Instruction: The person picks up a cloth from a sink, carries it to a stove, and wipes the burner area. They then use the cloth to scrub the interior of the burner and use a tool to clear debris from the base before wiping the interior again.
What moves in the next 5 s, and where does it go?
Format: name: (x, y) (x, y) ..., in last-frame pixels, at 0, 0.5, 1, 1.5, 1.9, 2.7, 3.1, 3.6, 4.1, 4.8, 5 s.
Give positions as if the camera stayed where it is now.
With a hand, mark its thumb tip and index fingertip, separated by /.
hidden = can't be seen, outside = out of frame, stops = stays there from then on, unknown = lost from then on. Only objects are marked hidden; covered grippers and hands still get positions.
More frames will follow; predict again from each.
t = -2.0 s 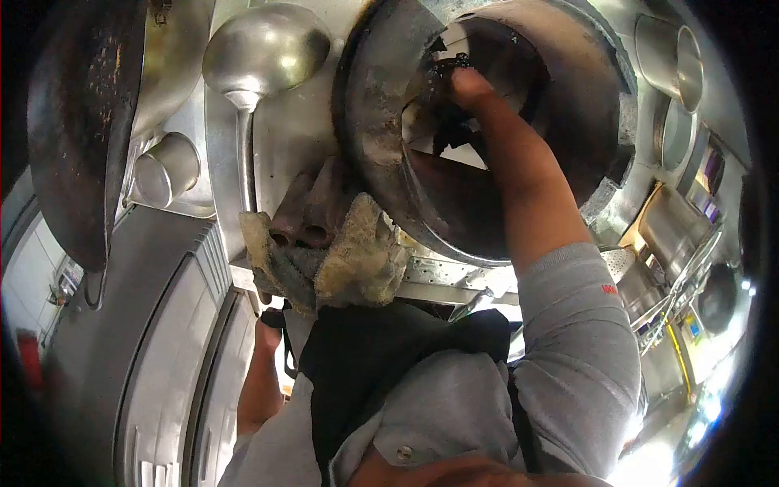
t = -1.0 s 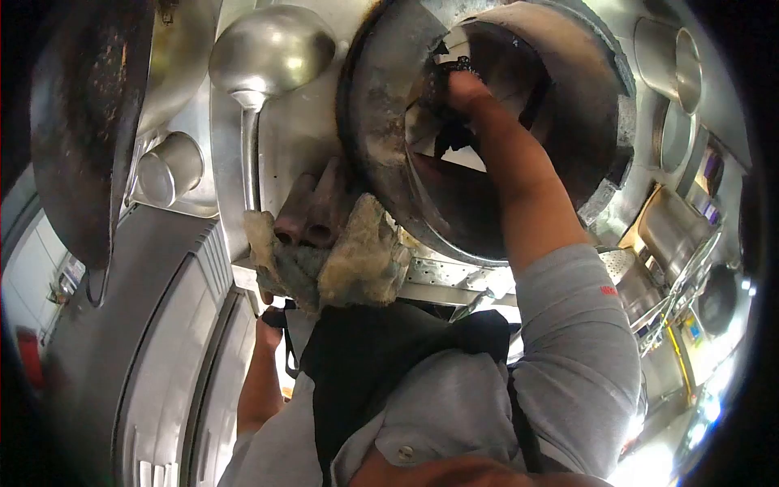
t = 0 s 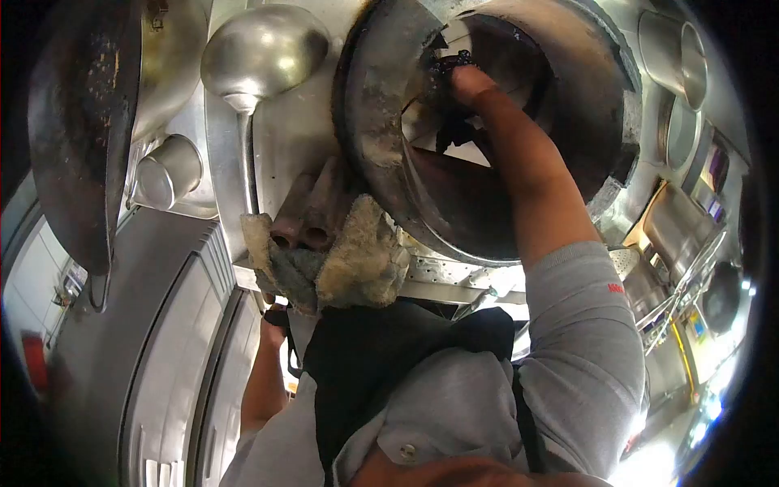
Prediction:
dark grey scouring cloth: (444, 79) (444, 87) (459, 90) (473, 114) (474, 107) (491, 115) (492, 109) (493, 98) (489, 99) (498, 109) (495, 103)
right hand: (453, 84)/(454, 80) (455, 83)/(456, 81) (463, 80)/(464, 76) (476, 102)/(485, 100) (470, 99)/(479, 96) (494, 102)/(500, 102) (494, 101)/(499, 102) (492, 86)/(497, 88) (493, 87)/(496, 90) (510, 99)/(516, 99) (500, 92)/(507, 93)

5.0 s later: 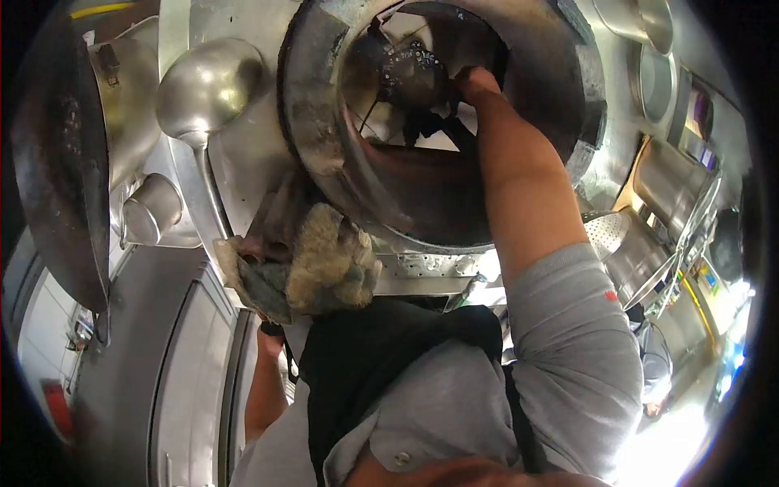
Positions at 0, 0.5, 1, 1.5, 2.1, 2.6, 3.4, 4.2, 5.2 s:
dark grey scouring cloth: (455, 88) (450, 64) (457, 75) (447, 96) (444, 98) (453, 104) (427, 99) (414, 95) (450, 76)
right hand: (458, 76)/(466, 75) (454, 57)/(457, 57) (461, 62)/(464, 62) (445, 90)/(448, 89) (437, 88)/(449, 90) (455, 98)/(463, 99) (424, 94)/(428, 93) (416, 98)/(415, 98) (459, 68)/(461, 65)

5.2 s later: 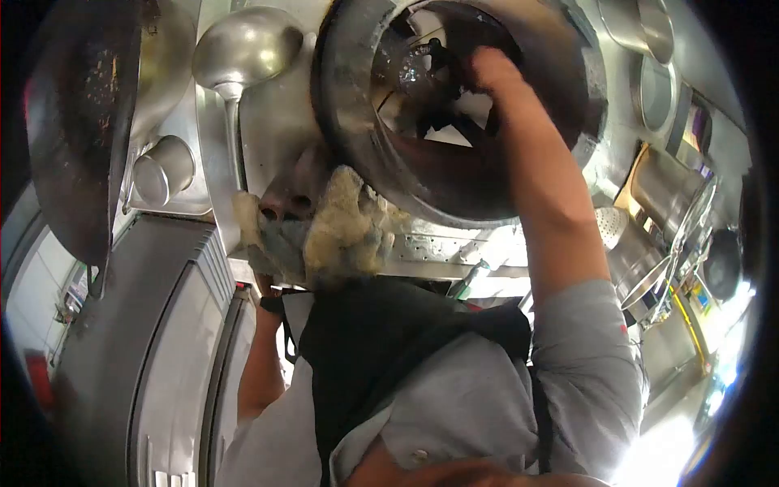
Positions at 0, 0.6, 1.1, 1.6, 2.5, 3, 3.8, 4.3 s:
dark grey scouring cloth: (465, 73) (469, 247) (425, 238) stops
green-handled metal scraper: (475, 273) (475, 273) (480, 283) (486, 293) (476, 110) (479, 112) (479, 113) (489, 105)
left hand: (278, 291)/(282, 292) (261, 278)/(262, 273) (257, 290)/(257, 287) (252, 275)/(249, 273) (248, 287)/(247, 288) (250, 291)/(248, 287) (249, 290)/(251, 285) (251, 288)/(254, 284)
right hand: (476, 64)/(477, 62) (490, 264)/(490, 258) (467, 265)/(477, 255) (477, 311)/(505, 294) (509, 140)/(495, 123) (508, 136)/(500, 130) (502, 138)/(495, 130) (518, 133)/(508, 125)

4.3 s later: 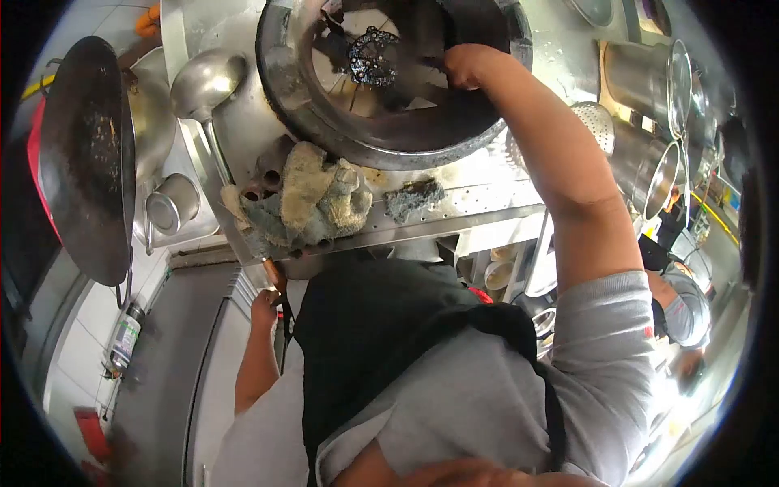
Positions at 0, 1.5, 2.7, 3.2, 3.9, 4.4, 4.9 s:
green-handled metal scraper: (432, 62) (424, 69) (425, 67) (422, 70) (415, 74) stops
right hand: (459, 71)/(450, 70) (446, 80)/(444, 79) (457, 81)/(450, 79) (455, 84)/(448, 82) (453, 92)/(440, 85) (450, 92)/(440, 85) (456, 96)/(446, 94)

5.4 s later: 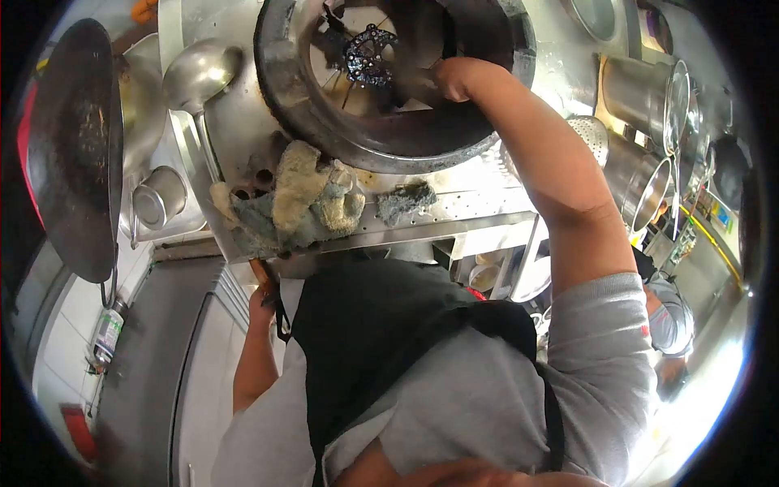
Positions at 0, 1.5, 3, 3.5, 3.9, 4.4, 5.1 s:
green-handled metal scraper: (424, 78) (412, 86) (410, 86) (413, 88) (413, 84) stops
right hand: (460, 87)/(451, 84) (452, 102)/(449, 102) (436, 97)/(434, 95) (439, 90)/(431, 95) (438, 103)/(437, 105) (432, 103)/(430, 103) (436, 103)/(429, 103)

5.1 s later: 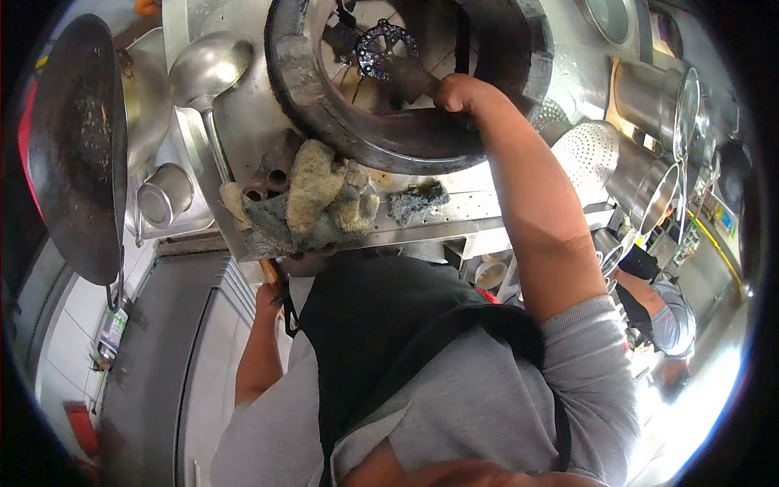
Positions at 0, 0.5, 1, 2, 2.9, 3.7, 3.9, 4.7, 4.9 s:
green-handled metal scraper: (422, 82) (420, 83) (417, 74) (415, 69) (407, 72) (400, 95) (394, 107) (393, 107) (384, 103)
left hand: (280, 281)/(277, 287) (284, 283)/(280, 281) (283, 282)/(282, 283) (281, 281)/(279, 283) (278, 281)/(277, 288) (277, 284)/(274, 286) (250, 277)/(256, 276) (223, 252)/(230, 247) (223, 252)/(228, 246)
right hand: (451, 102)/(443, 101) (437, 98)/(431, 95) (436, 95)/(431, 91) (430, 82)/(431, 78) (424, 89)/(424, 81) (402, 76)/(402, 74) (390, 81)/(390, 80) (389, 81)/(388, 76) (381, 77)/(383, 71)

